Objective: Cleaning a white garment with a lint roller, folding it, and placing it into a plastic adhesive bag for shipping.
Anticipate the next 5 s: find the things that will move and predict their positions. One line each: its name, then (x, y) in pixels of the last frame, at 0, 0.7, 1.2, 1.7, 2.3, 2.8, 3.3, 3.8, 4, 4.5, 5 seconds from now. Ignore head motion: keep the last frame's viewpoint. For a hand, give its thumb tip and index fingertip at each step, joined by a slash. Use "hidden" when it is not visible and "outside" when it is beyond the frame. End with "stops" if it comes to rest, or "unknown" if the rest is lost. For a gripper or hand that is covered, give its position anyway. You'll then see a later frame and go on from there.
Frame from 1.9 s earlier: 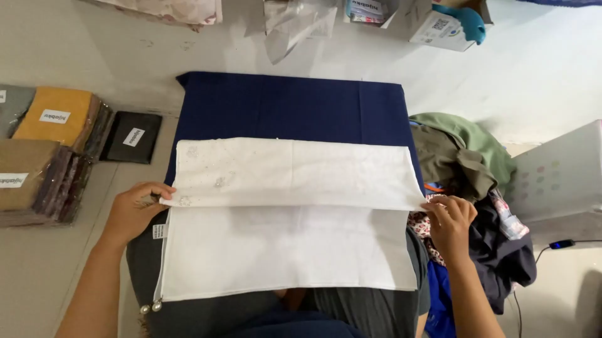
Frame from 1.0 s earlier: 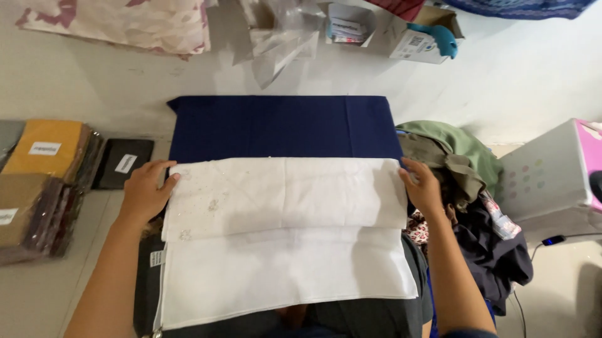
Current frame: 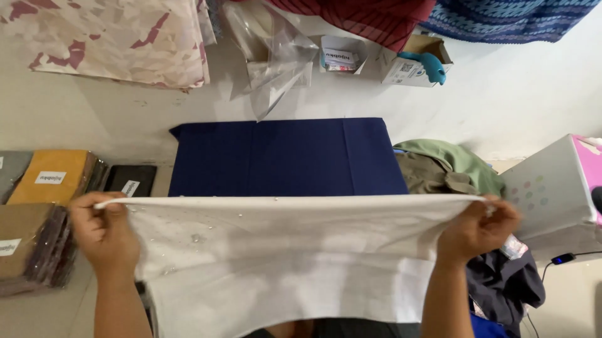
white embellished garment: (292, 255) (291, 228) (295, 224) (292, 201) (290, 198) (291, 195) (296, 197) stops
blue-handled lint roller: (426, 61) (426, 61) (426, 61) (426, 61) (426, 61) (426, 61) (442, 52) (292, 166) (288, 160) (405, 157) (361, 144)
left hand: (116, 200)/(105, 199) (15, 216)/(2, 226) (110, 144)/(105, 151) (199, 139)/(195, 142) (263, 156)/(253, 141) (263, 154)/(251, 142) (247, 145)/(246, 131) (237, 175)/(227, 157) (237, 171)/(226, 155) (239, 173)/(226, 151) (239, 178)/(227, 155)
right hand: (483, 197)/(490, 204) (592, 219)/outside (503, 136)/(513, 132) (388, 134)/(387, 125) (289, 161)/(289, 142) (411, 147)/(413, 137) (446, 60)/(457, 47) (315, 167)/(299, 158) (312, 154)/(294, 150) (439, 154)/(412, 146) (388, 143)/(369, 131)

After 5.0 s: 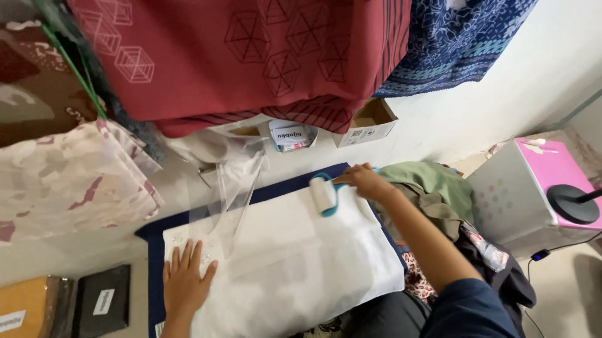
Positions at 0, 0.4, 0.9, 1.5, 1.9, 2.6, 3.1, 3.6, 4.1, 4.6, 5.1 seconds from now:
white embellished garment: (280, 265) (280, 265) (280, 265) (280, 265) (280, 265) (277, 260) (282, 269) (279, 264) (275, 255) (268, 240) (267, 240)
blue-handled lint roller: (330, 192) (331, 204) (384, 211) (388, 133) (383, 139) stops
left hand: (215, 265)/(197, 243) (217, 270)/(199, 245) (212, 264)/(189, 242) (239, 322)/(228, 301) outside outside outside outside outside (160, 242)/(160, 244) (163, 247)/(158, 244)
right hand: (355, 190)/(334, 182) (368, 196)/(337, 193) (421, 216)/(393, 202) (390, 140)/(405, 121) (406, 269)/(407, 264) (394, 276)/(406, 254) (406, 293)/(401, 266) (408, 295)/(400, 276) (410, 260)/(407, 255) (353, 179)/(357, 186) (351, 182)/(352, 183)

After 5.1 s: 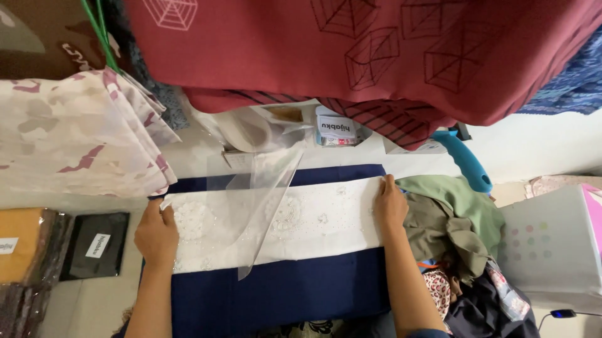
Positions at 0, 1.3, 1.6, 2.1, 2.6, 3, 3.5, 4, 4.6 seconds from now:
white embellished garment: (277, 223) (274, 223) (271, 221) (276, 247) (278, 247) (274, 244) (280, 246) stops
blue-handled lint roller: (461, 154) (461, 154) (461, 154) (461, 154) (461, 154) (461, 154) (461, 154) (461, 202) (356, 213)
left hand: (166, 208)/(162, 203) (149, 201)/(153, 194) (100, 246)/(100, 232) (152, 296)/(152, 293) (215, 246)/(209, 226) (218, 252)/(207, 226) (206, 250)/(196, 226) stops
right hand: (384, 182)/(385, 184) (394, 179)/(393, 175) (428, 204)/(429, 200) (403, 263)/(399, 264) (352, 217)/(349, 202) (361, 218)/(375, 194) (487, 150)/(483, 141) (466, 229)/(478, 236) (361, 230)/(362, 212)

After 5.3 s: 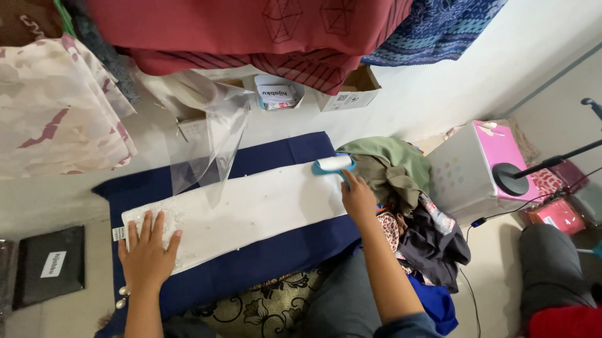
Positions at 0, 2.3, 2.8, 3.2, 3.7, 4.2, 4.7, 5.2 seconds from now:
blue-handled lint roller: (338, 168) (364, 101) stops
right hand: (343, 185)/(344, 170) (316, 213)/(317, 207) (251, 213)/(249, 204) (146, 275)/(141, 239) (139, 280)/(131, 254) (150, 288)/(134, 253) (146, 260)/(137, 242) (132, 286)/(124, 245)

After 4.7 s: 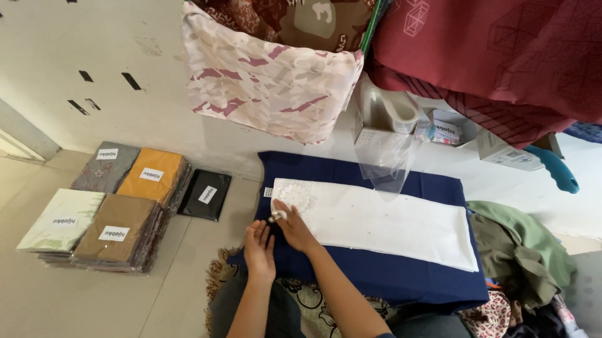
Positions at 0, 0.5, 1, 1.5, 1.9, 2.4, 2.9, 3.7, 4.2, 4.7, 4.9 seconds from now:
white embellished garment: (371, 222) (373, 220) (366, 220) (395, 223) (413, 224) (402, 221) (414, 223) (409, 224) (417, 226) stops
left hand: (247, 229)/(259, 221) (276, 200)/(289, 194) (277, 190)/(294, 185) (330, 180)/(350, 175) (451, 208)/(438, 193) (425, 208)/(427, 194) (403, 223)/(395, 203) (399, 231)/(392, 207) (369, 193)/(370, 186) (370, 192)/(362, 187) (370, 192)/(365, 183)
right hand: (279, 219)/(275, 203) (276, 232)/(277, 200) (342, 212)/(355, 195) (405, 205)/(400, 191) (467, 217)/(439, 201) (434, 225)/(426, 210) (440, 234)/(444, 215) (449, 239)/(470, 221) (399, 236)/(408, 217) (355, 245)/(376, 231) (366, 245)/(375, 228)

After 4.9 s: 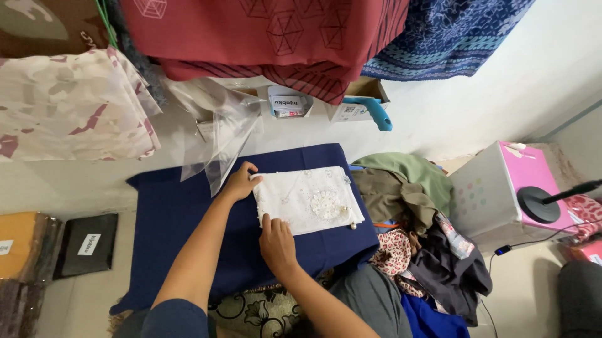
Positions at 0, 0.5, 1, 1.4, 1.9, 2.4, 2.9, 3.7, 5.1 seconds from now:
white embellished garment: (307, 200) (287, 206) (246, 212) (250, 233) (256, 242) (256, 241) (259, 241) stops
left hand: (261, 179)/(256, 172) (246, 198)/(245, 183) (208, 185)/(202, 181) (219, 277)/(232, 266) (231, 302)/(239, 290) (239, 312)/(241, 291) (223, 212)/(216, 203) (222, 215)/(221, 209) (223, 200)/(215, 199)
right hand: (263, 233)/(265, 214) (325, 185)/(327, 157) (285, 168)/(282, 146) (302, 251)/(289, 247) (302, 281)/(283, 260) (278, 196)/(275, 182) (266, 203)/(263, 189) (273, 201)/(269, 193) (266, 187)/(269, 184)

